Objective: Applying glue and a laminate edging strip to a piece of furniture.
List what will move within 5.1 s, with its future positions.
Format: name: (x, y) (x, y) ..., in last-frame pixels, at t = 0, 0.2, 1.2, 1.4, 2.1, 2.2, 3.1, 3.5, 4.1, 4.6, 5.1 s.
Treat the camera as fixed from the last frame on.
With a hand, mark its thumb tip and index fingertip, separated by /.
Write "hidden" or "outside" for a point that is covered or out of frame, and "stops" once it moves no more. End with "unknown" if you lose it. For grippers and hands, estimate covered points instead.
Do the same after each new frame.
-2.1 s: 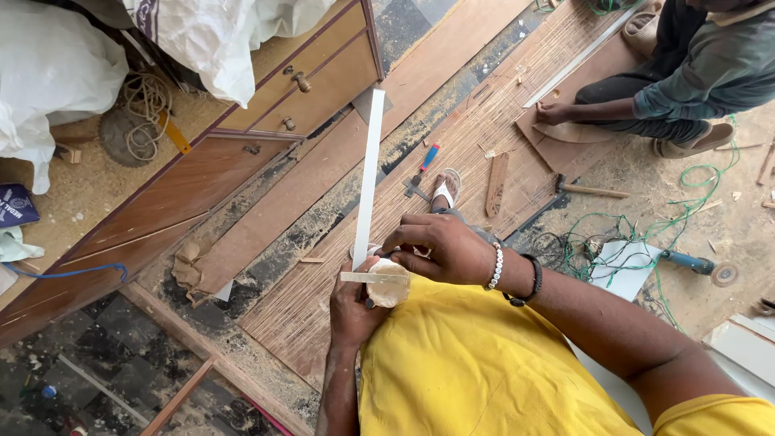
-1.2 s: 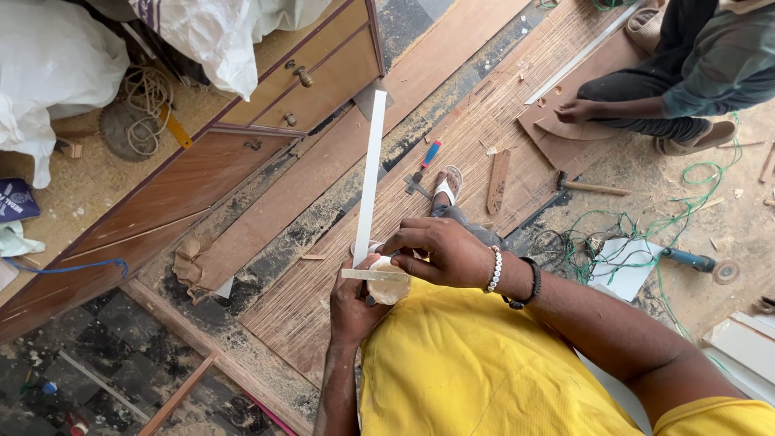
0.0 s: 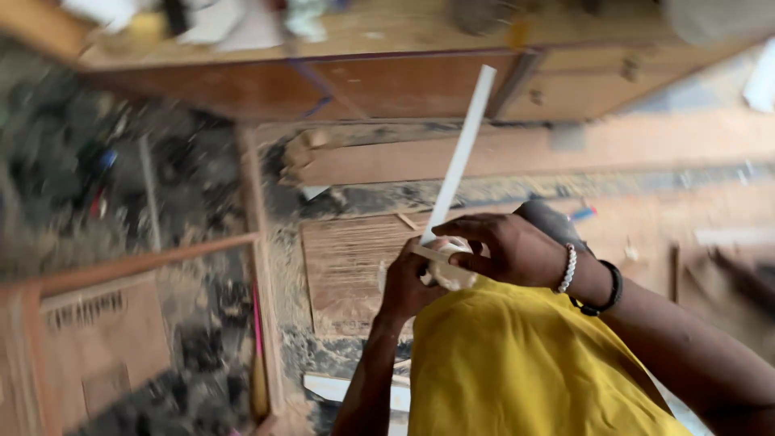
long white laminate edging strip: (459, 155) (400, 151) (55, 170) outside outside outside outside outside outside outside outside
small glue cup: (452, 265) (410, 268) (91, 187) (9, 186) outside outside outside outside outside stops
short flat glue spreader stick: (438, 257) (398, 249) (70, 163) (11, 147) hidden hidden hidden hidden hidden hidden outside
left hand: (454, 287)/(442, 240) (424, 280)/(401, 247) (120, 189)/(110, 191) (43, 187)/(32, 191) outside outside outside outside outside outside outside
right hand: (455, 261)/(442, 232) (380, 264)/(362, 241) (90, 160)/(87, 165) outside outside outside outside outside outside outside outside

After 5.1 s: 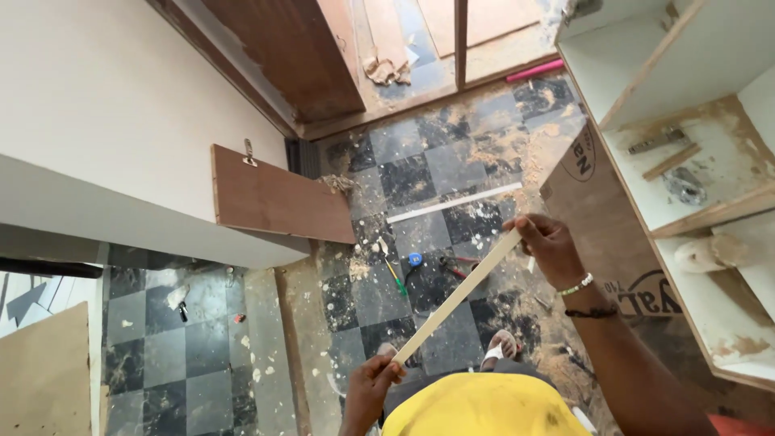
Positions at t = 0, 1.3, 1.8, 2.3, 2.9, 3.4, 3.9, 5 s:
long white laminate edging strip: (455, 297) (472, 262) (521, 271) (520, 259) (412, 308) (400, 308) (409, 293) (421, 287)
short flat glue spreader stick: (530, 262) (546, 240) (591, 229) (637, 219) (572, 285) (536, 321) (594, 335) (730, 286)
left hand: (394, 363)/(399, 365) (395, 329)/(398, 332) unknown
right hand: (520, 221)/(505, 231) (546, 200)/(539, 200) (679, 169)/(671, 169) (549, 230)/(542, 224) (434, 293)/(432, 288) (565, 303)/(562, 300) (606, 319)/(612, 320) unknown

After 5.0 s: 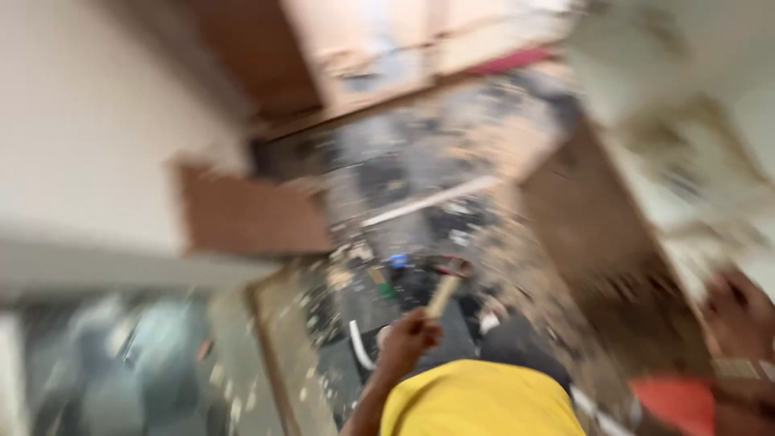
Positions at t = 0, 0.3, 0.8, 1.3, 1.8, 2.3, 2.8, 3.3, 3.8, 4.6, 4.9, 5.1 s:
long white laminate edging strip: (438, 303) (443, 290) (478, 291) (458, 298) (482, 289) (521, 273) (574, 253) (482, 308) (337, 433) outside outside outside
short flat glue spreader stick: (730, 274) outside (716, 253) (730, 246) (718, 272) (700, 265) (688, 261) (476, 266) (344, 365) (282, 359) (281, 351) (223, 419)
left hand: (429, 322)/(428, 330) (442, 306)/(448, 304) (479, 306)/(483, 306) (459, 314)/(463, 310) (483, 304)/(486, 302) (519, 287)/(522, 287) (577, 267)/(578, 273) (488, 329)/(495, 331) outside/(363, 430) outside/(325, 432) outside/(299, 435) outside

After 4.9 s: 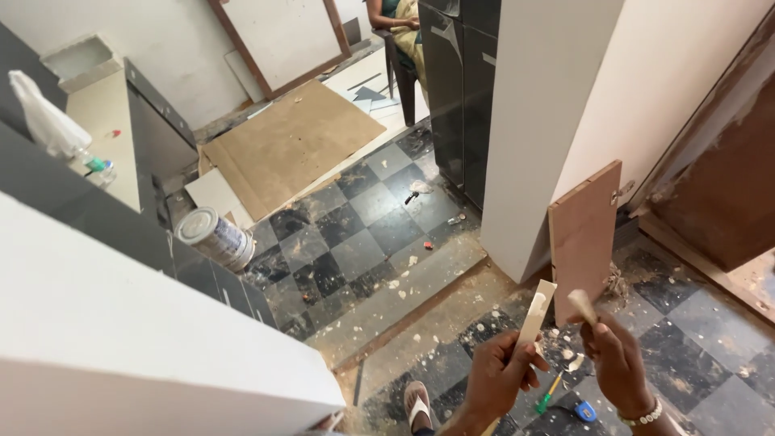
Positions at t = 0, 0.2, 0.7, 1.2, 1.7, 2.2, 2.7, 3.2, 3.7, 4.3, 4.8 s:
long white laminate edging strip: (532, 322) (480, 299) (448, 277) (470, 278) (470, 275) (446, 269) (373, 271) (456, 269) (542, 281) (611, 326) (563, 329)
short flat glue spreader stick: (585, 308) (516, 279) (485, 265) (500, 250) (501, 240) (478, 259) (394, 259) (486, 244) (549, 270) (656, 314) (572, 368)
left hand: (529, 342)/(539, 344) (477, 311)/(489, 316) (443, 289)/(456, 290) (466, 292)/(478, 291) (468, 290)/(477, 286) (448, 284)/(458, 285) (376, 293)/(381, 289) (455, 286)/(464, 289) (537, 301)/(544, 307) (600, 339)/(608, 352) (545, 341)/(572, 335)
right hand: (598, 324)/(575, 326) (530, 291)/(522, 296) (496, 278)/(494, 284) (512, 259)/(510, 264) (519, 249)/(511, 254) (503, 269)/(498, 273) (416, 269)/(408, 249) (507, 259)/(504, 244) (572, 299)/(565, 284) (677, 349)/(677, 331) (579, 401)/(586, 390)

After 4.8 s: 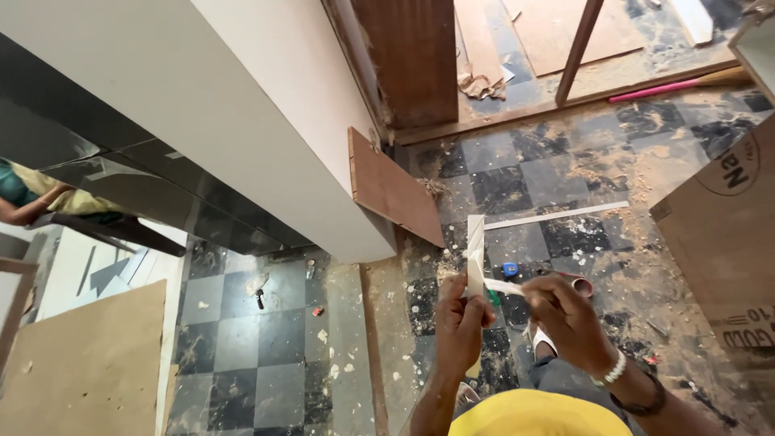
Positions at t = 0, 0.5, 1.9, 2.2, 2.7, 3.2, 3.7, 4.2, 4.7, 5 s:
long white laminate edging strip: (475, 276) (508, 286) (609, 240) (612, 248) (608, 236) (614, 242) (606, 241) (628, 242) (615, 235) (617, 232)
short flat glue spreader stick: (505, 287) (520, 283) (622, 241) (653, 195) (612, 261) (608, 243) (620, 256) (654, 239) (653, 222) (652, 208)
left hand: (478, 298)/(482, 272) (514, 297)/(513, 280) (605, 257)/(611, 251) (609, 264)/(614, 260) (603, 262)/(608, 255) (617, 271)/(614, 253) (604, 268)/(606, 250) (622, 286)/(631, 291) (606, 283)/(613, 286) (608, 283)/(615, 286)
right hand: (532, 300)/(525, 288) (518, 291)/(514, 293) (648, 259)/(639, 250) (685, 215)/(673, 201) (644, 283)/(635, 268) (640, 263)/(626, 252) (617, 278)/(607, 275) (634, 255)/(628, 260) (673, 245)/(657, 223) (675, 227)/(662, 208)

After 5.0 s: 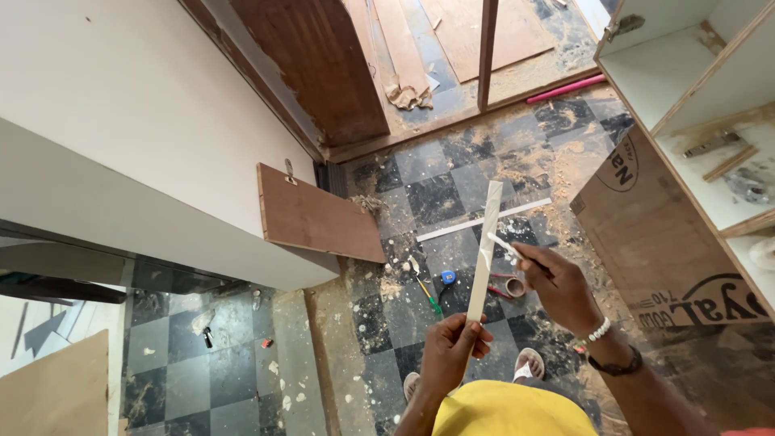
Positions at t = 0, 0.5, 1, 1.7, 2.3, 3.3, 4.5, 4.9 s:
long white laminate edging strip: (482, 269) (477, 265) (480, 277) (511, 275) (554, 252) (577, 229) (590, 227) (585, 228)
short flat glue spreader stick: (505, 246) (484, 274) (486, 267) (746, 319) outside outside outside outside
left hand: (475, 322)/(484, 322) (473, 317)/(484, 316) (474, 317)/(484, 319) (497, 307)/(508, 310) (551, 279)/(558, 280) (569, 265)/(576, 267) (579, 270)/(587, 272) (575, 266)/(581, 267)
right hand: (524, 264)/(515, 245) (500, 292)/(494, 276) (507, 285)/(500, 271) (765, 348)/(753, 339) outside outside outside outside

